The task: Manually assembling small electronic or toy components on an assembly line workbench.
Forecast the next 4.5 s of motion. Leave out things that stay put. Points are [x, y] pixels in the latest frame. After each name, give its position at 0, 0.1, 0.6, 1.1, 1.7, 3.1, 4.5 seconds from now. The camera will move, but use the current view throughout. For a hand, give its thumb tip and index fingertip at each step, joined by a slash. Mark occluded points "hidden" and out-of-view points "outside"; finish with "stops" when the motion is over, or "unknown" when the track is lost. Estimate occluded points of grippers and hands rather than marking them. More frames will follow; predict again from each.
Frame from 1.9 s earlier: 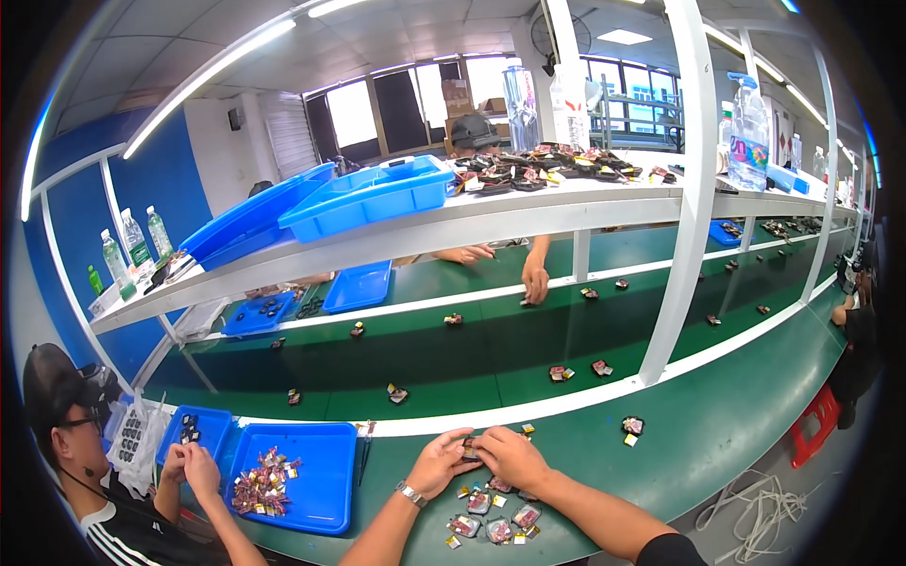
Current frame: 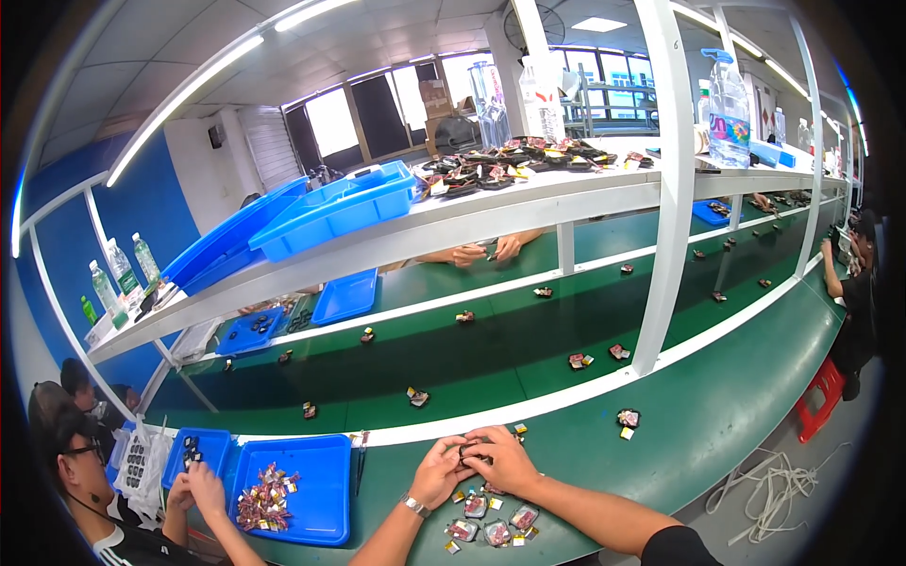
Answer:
small black casing with red circuit board: [466, 451] [465, 452] [463, 454] [463, 452] [459, 451] [521, 374] [588, 350]
small black casing with red circuit board: [418, 398] [418, 398] [418, 398] [418, 398] [418, 398] [418, 398] [436, 471]
left hand: [458, 454]/[462, 441] [457, 453]/[461, 440] [458, 455]/[457, 444] [457, 453]/[454, 441] [459, 452]/[458, 440] [446, 445]/[442, 430] [457, 453]/[463, 441]
right hand: [470, 462]/[467, 455] [469, 462]/[466, 453] [469, 461]/[462, 453] [468, 458]/[462, 449] [470, 455]/[469, 447] [528, 365]/[530, 359] [475, 462]/[469, 452]

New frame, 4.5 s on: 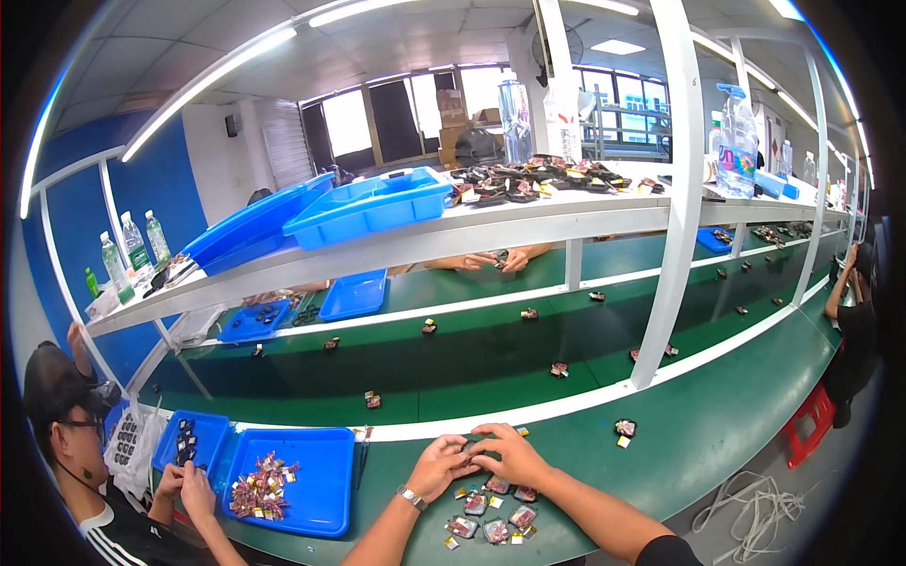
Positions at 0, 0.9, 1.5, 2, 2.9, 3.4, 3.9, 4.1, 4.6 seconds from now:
small black casing with red circuit board: [471, 447] [483, 450] [490, 444] [486, 445] [484, 442] [476, 440] stops

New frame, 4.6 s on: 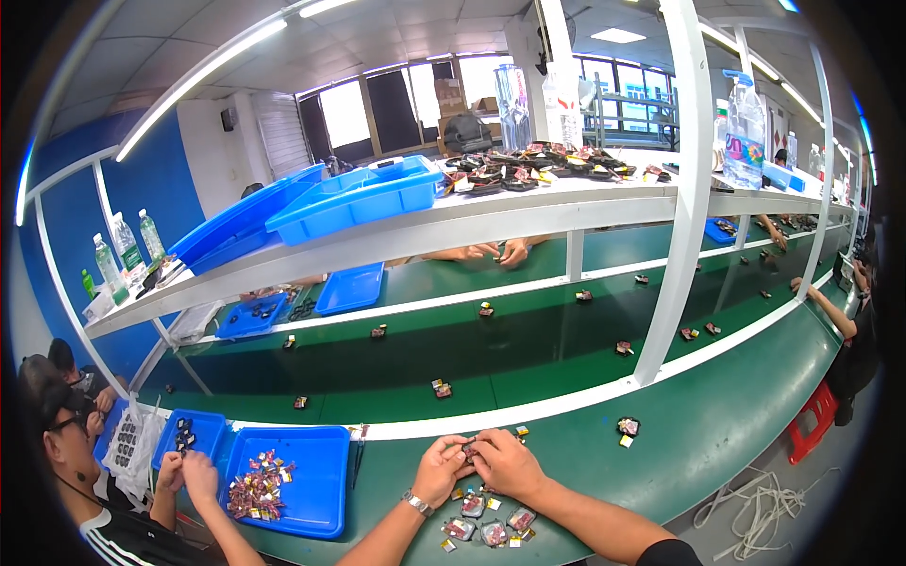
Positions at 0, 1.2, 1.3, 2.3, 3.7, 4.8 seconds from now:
small black casing with red circuit board: [469, 450] [476, 453] [476, 453] [627, 348] stops
small black casing with red circuit board: [442, 389] [442, 389] [442, 389] [476, 388] [464, 454] [470, 456]
left hand: [463, 453]/[464, 441] [467, 458]/[468, 443] [468, 458]/[468, 443] [439, 439]/[440, 430] [466, 454]/[471, 442] [468, 465]/[474, 443]
right hand: [476, 457]/[478, 449] [478, 456]/[479, 445] [479, 456]/[479, 445] [481, 394]/[497, 373] [480, 461]/[475, 453] [477, 464]/[475, 458]

